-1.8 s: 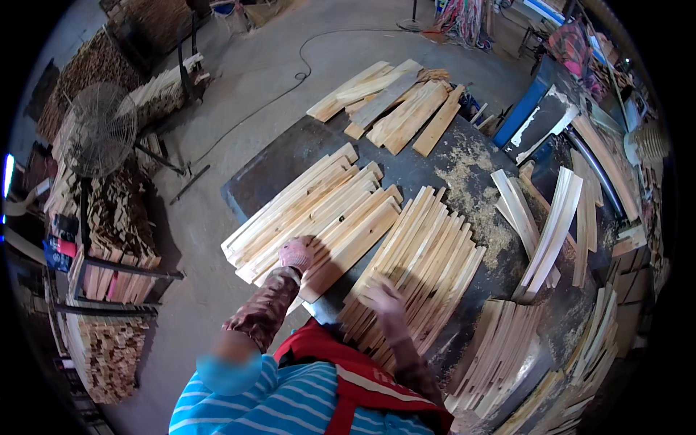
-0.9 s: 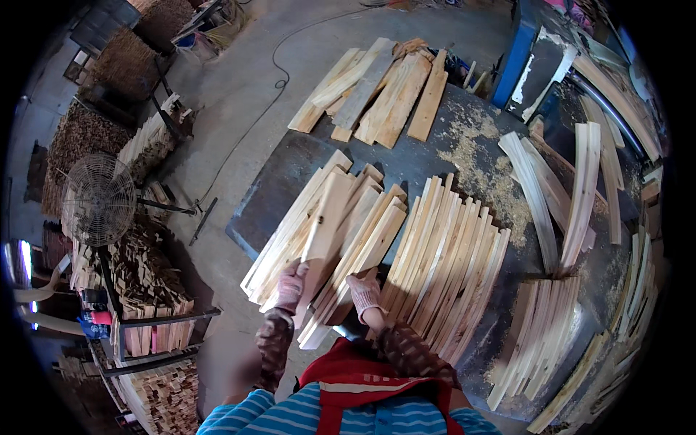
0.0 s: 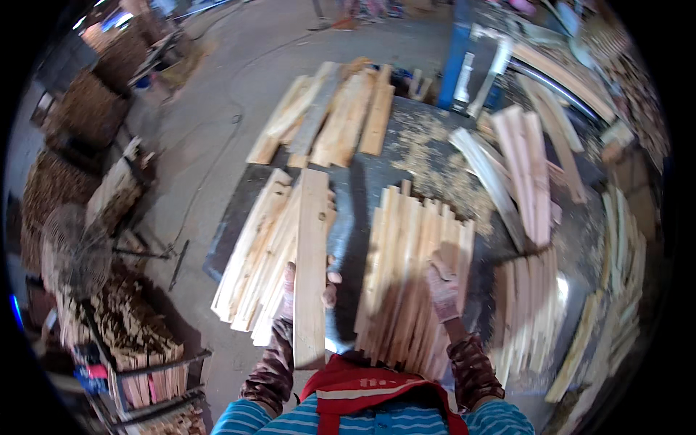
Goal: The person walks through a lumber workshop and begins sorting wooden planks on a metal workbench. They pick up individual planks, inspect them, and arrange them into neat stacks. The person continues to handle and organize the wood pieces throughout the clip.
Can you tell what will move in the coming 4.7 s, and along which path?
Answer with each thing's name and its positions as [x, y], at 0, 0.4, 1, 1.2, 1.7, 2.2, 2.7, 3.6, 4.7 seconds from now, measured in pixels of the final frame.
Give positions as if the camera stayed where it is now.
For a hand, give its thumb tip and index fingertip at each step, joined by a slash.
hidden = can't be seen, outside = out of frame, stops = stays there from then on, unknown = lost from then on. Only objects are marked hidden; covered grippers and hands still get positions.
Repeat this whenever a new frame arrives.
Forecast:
brown-grained wooden plank: [524, 172] [524, 172] [529, 147] [522, 142] [485, 210] [471, 184] [347, 215] hidden hidden
pale plank with dark streak: hidden [553, 145] [553, 145] [553, 145] [506, 161] [513, 196] [376, 219] [357, 259] hidden
light planed wooden plank: hidden [576, 127] [576, 127] [576, 127] [576, 127] [576, 127] [544, 144] [506, 192] [336, 261]
whitish wooden plank: hidden hidden hidden hidden [594, 141] [594, 141] [594, 141] [545, 155] [466, 186]
smooth pale wooden plank: hidden hidden hidden hidden [598, 122] [598, 122] [598, 122] [598, 122] [548, 142]
left hand: [285, 266]/[330, 261] [353, 271]/[354, 273] [375, 266]/[363, 249] [443, 253]/[439, 236] [492, 235]/[491, 234] [472, 224]/[471, 225] [344, 246]/[348, 238] [480, 234]/[480, 226] [423, 243]/[412, 222]
right hand: [429, 268]/[432, 257] [441, 330]/[439, 336] [521, 234]/[535, 220] [523, 232]/[528, 228] [501, 214]/[517, 201] [493, 225]/[490, 225] [518, 212]/[545, 200] [503, 221]/[533, 208] [523, 207]/[550, 195]

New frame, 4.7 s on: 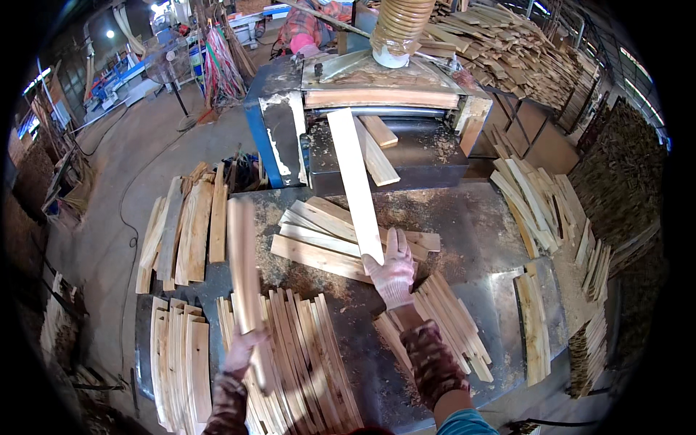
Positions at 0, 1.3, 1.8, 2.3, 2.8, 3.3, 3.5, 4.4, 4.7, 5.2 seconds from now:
whitish wooden plank: [247, 288] [203, 376] [203, 376] [203, 376] hidden hidden hidden hidden hidden hidden
smooth pale wooden plank: [356, 185] [258, 297] [266, 262] [244, 283] [211, 381] hidden hidden hidden hidden hidden
cream wooden plank: [376, 156] [356, 172] [285, 292] [260, 299] [220, 388] [217, 376] [208, 381] stops
yellowish-brown wooden plank: [380, 130] [380, 130] [380, 130] [363, 182] [369, 247] [358, 300] [352, 329] [540, 328] [540, 328] hidden
pinkish wooden plank: hidden [367, 126] [367, 126] [367, 126] [367, 126] [367, 126] [367, 126] [392, 261] [494, 306] [530, 316]
light tan wooden plank: hidden hidden hidden hidden [370, 136] [370, 136] [370, 136] [370, 136] [370, 136] [400, 180]
left hand: [266, 335]/[259, 316] [285, 337]/[288, 329] [305, 312]/[318, 306] [276, 333]/[292, 320] [214, 399]/[212, 402] [219, 396]/[206, 398] [206, 386]/[191, 389] [265, 342]/[254, 324] [291, 318]/[282, 299] [385, 212]/[381, 210]
right hand: [366, 258]/[394, 229] [372, 229]/[392, 207] [312, 350]/[332, 316] [373, 256]/[389, 222] [373, 324]/[396, 294] [382, 348]/[361, 340] [372, 400]/[373, 385] [390, 338]/[408, 311] [480, 374]/[489, 354] [536, 363]/[537, 361]

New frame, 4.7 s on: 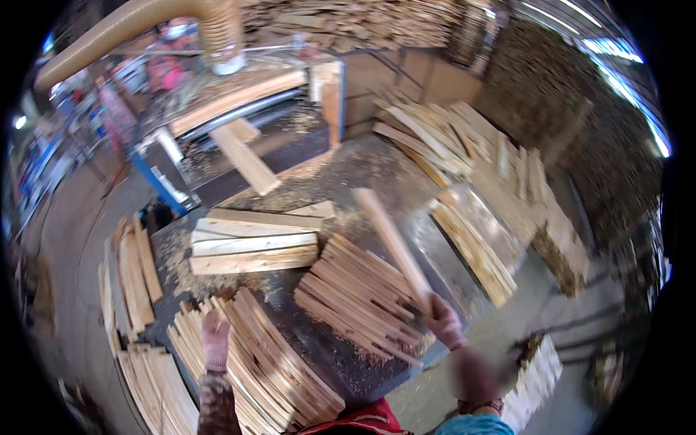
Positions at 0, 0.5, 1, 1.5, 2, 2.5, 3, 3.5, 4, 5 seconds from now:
pinkish wooden plank: [395, 248] [468, 243] [469, 249] stops
light tan wooden plank: [246, 160] [237, 177] [227, 211] [205, 253] [188, 394] [188, 402] stops
wooden plank with dark knots: [244, 130] [244, 130] [244, 130] [227, 153] [224, 206] [260, 284] [237, 269] [226, 285] [180, 336] [153, 265]
golden wooden plank: hidden [244, 131] [244, 131] [244, 131] [244, 131] [244, 131] [244, 131] [263, 178] [256, 255] [196, 269]
left hand: [226, 325]/[213, 311] [254, 202]/[257, 201] [254, 256]/[265, 245] [216, 314]/[235, 315] [215, 434]/outside [204, 424]/[188, 425] [282, 305]/[275, 289] [243, 304]/[259, 298] [203, 371]/[203, 351] [232, 287]/[239, 278]
right hand: [423, 317]/[427, 295] [499, 283]/[499, 281] [297, 186]/[301, 166] [258, 194]/[271, 170] [281, 260]/[294, 229] [327, 345]/[341, 309] [306, 312]/[316, 277] [287, 245]/[295, 244] [315, 303]/[292, 306] [264, 312]/[256, 278]

